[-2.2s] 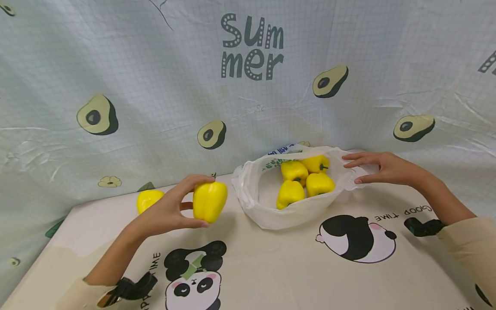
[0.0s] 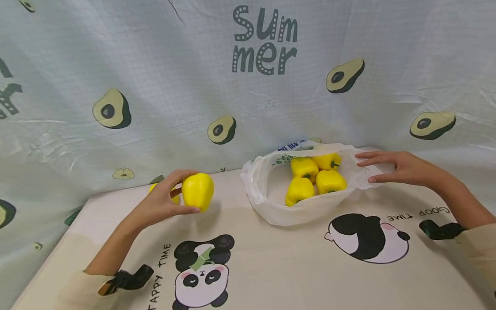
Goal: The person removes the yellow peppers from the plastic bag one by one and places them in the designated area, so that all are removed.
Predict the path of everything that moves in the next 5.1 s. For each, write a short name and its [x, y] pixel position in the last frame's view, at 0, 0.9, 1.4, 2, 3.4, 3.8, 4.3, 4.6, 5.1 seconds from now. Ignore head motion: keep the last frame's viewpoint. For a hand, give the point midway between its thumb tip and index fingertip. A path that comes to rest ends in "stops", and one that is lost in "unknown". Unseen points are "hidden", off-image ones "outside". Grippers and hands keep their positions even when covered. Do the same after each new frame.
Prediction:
yellow bell pepper: [198, 191] [194, 192] [189, 194] [189, 195] [189, 198] [186, 200] [185, 200] [187, 202] [175, 202]
left hand: [196, 191] [189, 189] [186, 193] [188, 193] [191, 196] [184, 198] [183, 196] [184, 197] [198, 179]

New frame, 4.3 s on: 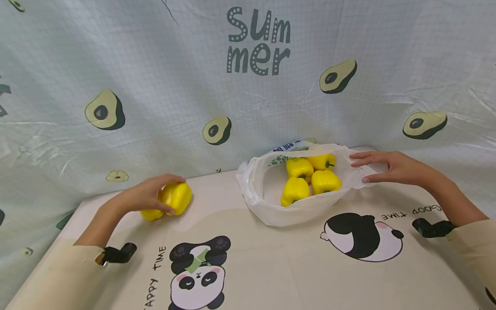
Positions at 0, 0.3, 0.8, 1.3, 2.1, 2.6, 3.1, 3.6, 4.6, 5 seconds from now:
left hand: [178, 198] [179, 199] [193, 180] [240, 176] [291, 180] [293, 182] [293, 183] [296, 193] [301, 191] [302, 187]

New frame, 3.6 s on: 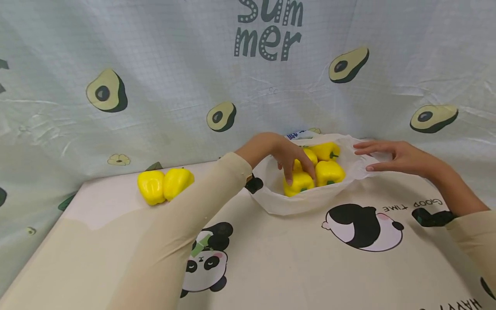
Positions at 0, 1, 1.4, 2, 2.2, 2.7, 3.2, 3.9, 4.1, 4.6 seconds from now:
yellow bell pepper: [299, 183] [295, 179] [297, 177] [312, 160] [315, 155] [307, 155] [291, 160] [271, 162] [264, 160] [240, 153]
left hand: [301, 184] [306, 182] [307, 179] [320, 156] [322, 150] [306, 156] [288, 162] [267, 164] [259, 161] [237, 155]

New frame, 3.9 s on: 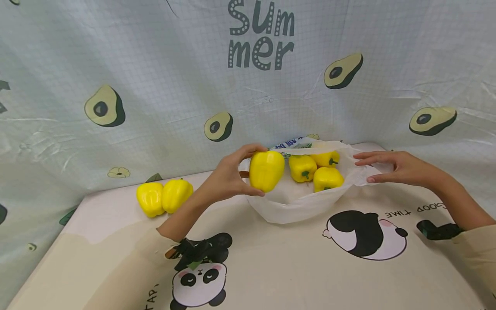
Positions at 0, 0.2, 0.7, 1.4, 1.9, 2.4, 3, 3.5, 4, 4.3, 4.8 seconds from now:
yellow bell pepper: [267, 171] [259, 169] [236, 162] [215, 173] [211, 175] [206, 178] [204, 181] [202, 181] [200, 182] [200, 187] [201, 189]
left hand: [263, 173] [255, 170] [232, 165] [211, 172] [207, 175] [201, 178] [199, 180] [198, 180] [197, 182] [196, 187] [198, 189]

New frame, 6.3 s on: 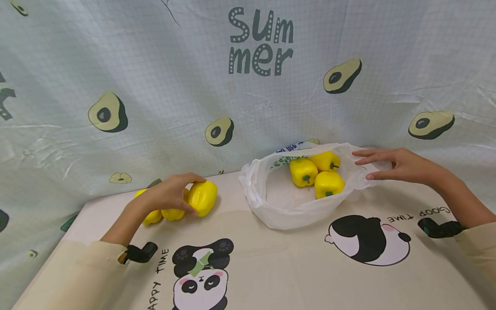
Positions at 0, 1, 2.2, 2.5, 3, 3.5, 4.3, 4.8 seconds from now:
left hand: [199, 197] [196, 199] [201, 195] [211, 179] [248, 164] [278, 156] [308, 157] [314, 164]

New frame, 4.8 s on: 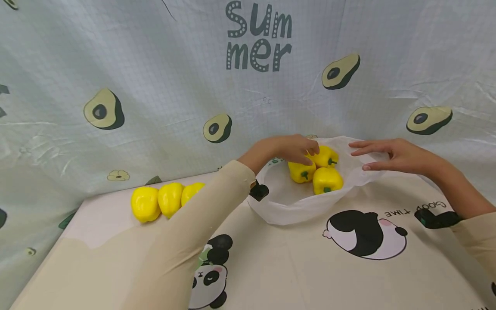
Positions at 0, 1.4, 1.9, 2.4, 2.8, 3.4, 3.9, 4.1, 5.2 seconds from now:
yellow bell pepper: [301, 170] [293, 172] [294, 176] [296, 177] [299, 175] [301, 171] [298, 173] [295, 173] [248, 182]
left hand: [312, 161] [304, 176] [300, 178] [297, 177] [301, 176] [301, 171] [299, 173] [297, 174] [251, 182]

